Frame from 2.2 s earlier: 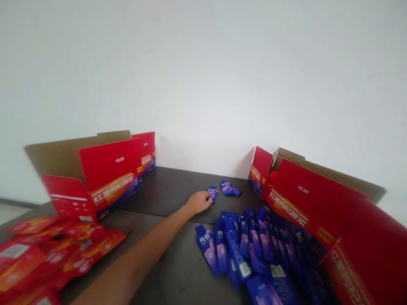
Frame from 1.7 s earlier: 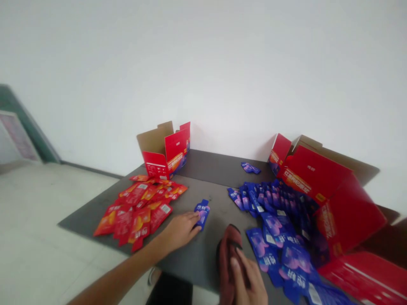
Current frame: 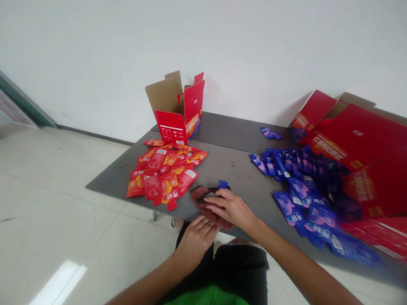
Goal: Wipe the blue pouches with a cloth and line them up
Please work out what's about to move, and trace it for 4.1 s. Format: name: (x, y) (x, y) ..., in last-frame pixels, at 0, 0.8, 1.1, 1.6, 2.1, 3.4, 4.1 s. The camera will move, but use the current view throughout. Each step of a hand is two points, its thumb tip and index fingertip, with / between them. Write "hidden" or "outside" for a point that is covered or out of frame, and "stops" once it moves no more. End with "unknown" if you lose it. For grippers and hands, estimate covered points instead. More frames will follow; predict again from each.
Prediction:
blue pouch: (222, 187) (216, 210) (222, 185) (217, 204) (217, 209) (221, 187) (221, 204)
reddish-brown cloth: (211, 205) (215, 191) (210, 203) (222, 179) (215, 186) (209, 205) (233, 175)
left hand: (214, 231)/(221, 225) (214, 230)/(221, 223) (214, 230)/(221, 223) (215, 230)/(223, 222) (216, 228)/(222, 223) (213, 228)/(220, 224) (221, 236)/(223, 223)
right hand: (213, 199)/(207, 192) (215, 193)/(211, 187) (212, 196)/(208, 190) (216, 187)/(214, 180) (215, 189)/(211, 181) (212, 199)/(208, 191) (230, 173)/(229, 168)

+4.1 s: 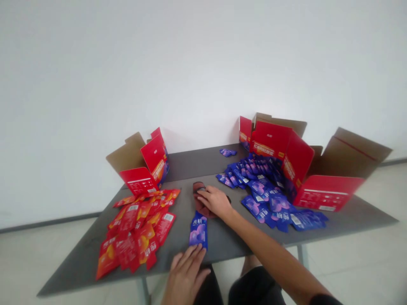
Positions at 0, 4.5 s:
blue pouch: (198, 231) (219, 183)
blue pouch: (225, 152) (196, 193)
reddish-brown cloth: (203, 199) (234, 219)
left hand: (205, 265)/(205, 250) (197, 202)/(203, 199)
right hand: (200, 198)/(198, 195) (238, 217)/(236, 212)

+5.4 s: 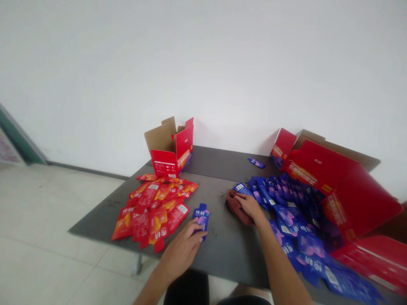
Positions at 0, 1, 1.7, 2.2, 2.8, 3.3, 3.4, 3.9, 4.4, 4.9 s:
blue pouch: (201, 220) (209, 227) (205, 250) (205, 252) (209, 227) (209, 227) (205, 259) (208, 250) (200, 252) (216, 232)
reddish-brown cloth: (238, 208) (201, 250) (213, 217) (211, 217) (201, 254) (201, 254) (205, 236) (236, 231) (240, 243) (242, 243)
left hand: (198, 240)/(207, 234) (202, 291)/(209, 281) (196, 286)/(209, 276) (197, 285)/(209, 276) (199, 284)/(207, 279) (200, 282)/(206, 280) (199, 283)/(209, 277) (212, 239)/(209, 231) (212, 236)/(210, 217) (217, 248)/(222, 248)
right hand: (235, 196)/(232, 194) (202, 251)/(199, 241) (210, 222)/(207, 214) (208, 220)/(205, 213) (198, 249)/(194, 242) (197, 253)/(194, 246) (201, 238)/(198, 232) (237, 226)/(237, 216) (243, 237)/(243, 228) (244, 237)/(244, 228)

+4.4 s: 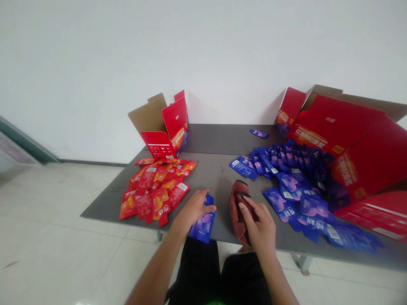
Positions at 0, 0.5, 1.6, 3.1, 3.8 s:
blue pouch: (203, 222) (214, 204) (213, 222) (217, 194) (213, 208)
reddish-brown cloth: (240, 212) (241, 211) (207, 196) (207, 212) (237, 214)
left hand: (214, 208)/(210, 191) (217, 218)/(222, 217) (214, 243)/(221, 236) (212, 239)/(220, 237) (210, 233)/(217, 220)
right hand: (242, 206)/(243, 197) (244, 206)/(244, 198) (204, 200)/(201, 193) (202, 211)/(199, 205) (240, 209)/(238, 199)

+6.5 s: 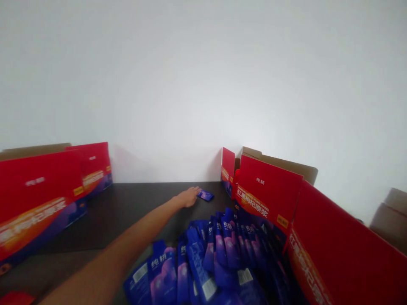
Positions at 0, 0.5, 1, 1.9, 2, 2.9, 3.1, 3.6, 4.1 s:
blue pouch: hidden (190, 200) outside hidden hidden hidden hidden hidden hidden

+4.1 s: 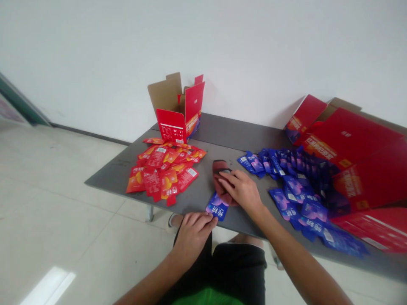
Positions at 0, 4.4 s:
reddish-brown cloth: (224, 180) outside
left hand: (212, 225)/(218, 219) (225, 185)/(220, 183)
right hand: (221, 183)/(219, 175) outside

